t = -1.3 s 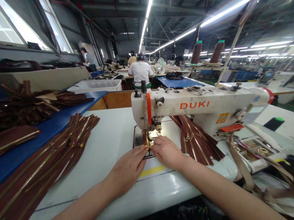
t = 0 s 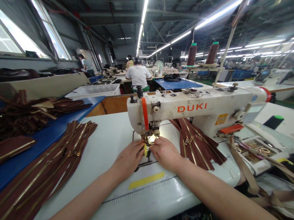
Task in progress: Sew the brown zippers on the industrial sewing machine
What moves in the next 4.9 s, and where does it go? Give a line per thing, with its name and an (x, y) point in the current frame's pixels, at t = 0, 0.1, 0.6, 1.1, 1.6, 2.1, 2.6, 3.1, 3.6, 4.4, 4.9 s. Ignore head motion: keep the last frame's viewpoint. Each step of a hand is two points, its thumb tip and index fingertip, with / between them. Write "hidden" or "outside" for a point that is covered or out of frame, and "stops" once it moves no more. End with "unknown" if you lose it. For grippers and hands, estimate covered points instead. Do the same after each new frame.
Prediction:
brown zipper with gold teeth: (143, 138) (144, 139) (130, 150) (120, 152) (108, 195) (98, 188) (91, 191) (90, 193) (90, 192) (96, 191) (151, 194)
left hand: (143, 149)/(146, 144) (143, 149)/(146, 144) (124, 190)/(135, 179) (129, 171)/(132, 174) (98, 214)/(103, 202) (104, 187)/(107, 175) (139, 163)/(144, 164) (138, 162)/(143, 164) (135, 164)/(144, 163) (135, 166)/(146, 163) (142, 171)/(151, 168)
right hand: (151, 150)/(152, 153) (151, 149)/(153, 154) (151, 150)/(150, 155) (158, 171)/(151, 164) (147, 165)/(156, 164) (140, 154)/(139, 157) (149, 151)/(144, 153) (148, 156)/(146, 159) (148, 154)/(149, 158) (148, 154)/(148, 156) (147, 154)/(148, 155)

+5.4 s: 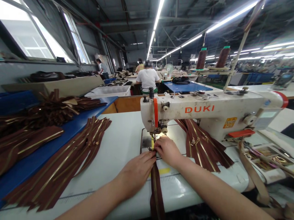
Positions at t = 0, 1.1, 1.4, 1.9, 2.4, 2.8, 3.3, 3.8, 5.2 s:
brown zipper with gold teeth: (156, 193) (153, 177) (151, 177) (153, 177) (154, 177) (155, 177) (155, 176) (156, 176) (159, 174)
left hand: (150, 165)/(156, 160) (149, 153)/(157, 147) (150, 155)/(158, 149) (152, 152)/(158, 147) (152, 150)/(158, 145) (152, 150)/(156, 147) (153, 151)/(156, 147) (153, 151)/(156, 147) (160, 184)/(169, 178)
right hand: (157, 147)/(155, 149) (155, 154)/(155, 155) (156, 155)/(154, 156) (156, 153)/(156, 155) (157, 151)/(156, 152) (158, 151)/(156, 153) (158, 150)/(157, 152) (159, 149)/(157, 151) (166, 170)/(161, 173)

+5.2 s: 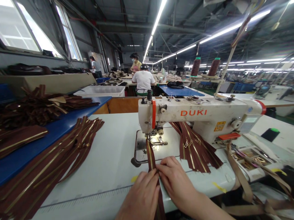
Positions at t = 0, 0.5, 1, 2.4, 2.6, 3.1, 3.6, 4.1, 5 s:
brown zipper with gold teeth: (154, 176) (153, 172) (153, 174) (153, 171) (152, 171) (154, 181) (154, 185) (155, 185) (155, 183)
left hand: (155, 186)/(164, 180) (155, 186)/(163, 185) (155, 188)/(164, 186) (154, 184)/(163, 180) (154, 186)/(163, 184) (149, 170)/(157, 167) stops
right hand: (161, 172)/(156, 176) (159, 173)/(155, 175) (157, 177)/(153, 176) (159, 174)/(154, 175) (157, 178)/(154, 176) (157, 177)/(154, 174) (160, 176)/(157, 177) (159, 176)/(157, 175) (160, 179)/(157, 176)

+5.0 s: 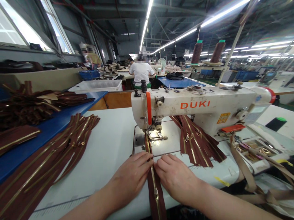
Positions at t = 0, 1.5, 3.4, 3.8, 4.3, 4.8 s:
brown zipper with gold teeth: (154, 180) (149, 165) hidden hidden hidden hidden
brown zipper with gold teeth: hidden hidden hidden hidden (202, 136) (184, 149)
left hand: (149, 168)/(156, 164) (145, 151)/(150, 145) unknown
right hand: (159, 176)/(156, 173) (154, 147)/(152, 147) (147, 156)/(138, 150) (174, 152)/(166, 146) (207, 137)/(204, 135) (189, 172)/(182, 170)

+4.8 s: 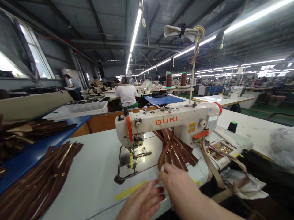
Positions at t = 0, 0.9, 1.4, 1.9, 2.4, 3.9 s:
brown zipper with gold teeth: (163, 160) (149, 198) (156, 200) (98, 210) (101, 187) (130, 168)
right hand: (168, 179)/(162, 179) (148, 199)/(155, 215) (151, 180)/(150, 188) (116, 211)/outside (169, 162)/(164, 158) (136, 169)/(133, 170)

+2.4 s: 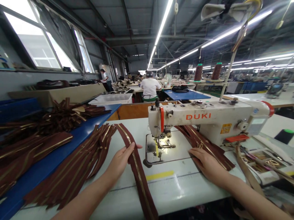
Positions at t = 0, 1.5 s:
brown zipper with gold teeth: (136, 164) (156, 154)
left hand: (136, 142)/(140, 147) (157, 158)/(158, 150)
right hand: (195, 158)/(188, 153) (161, 156)/(158, 157)

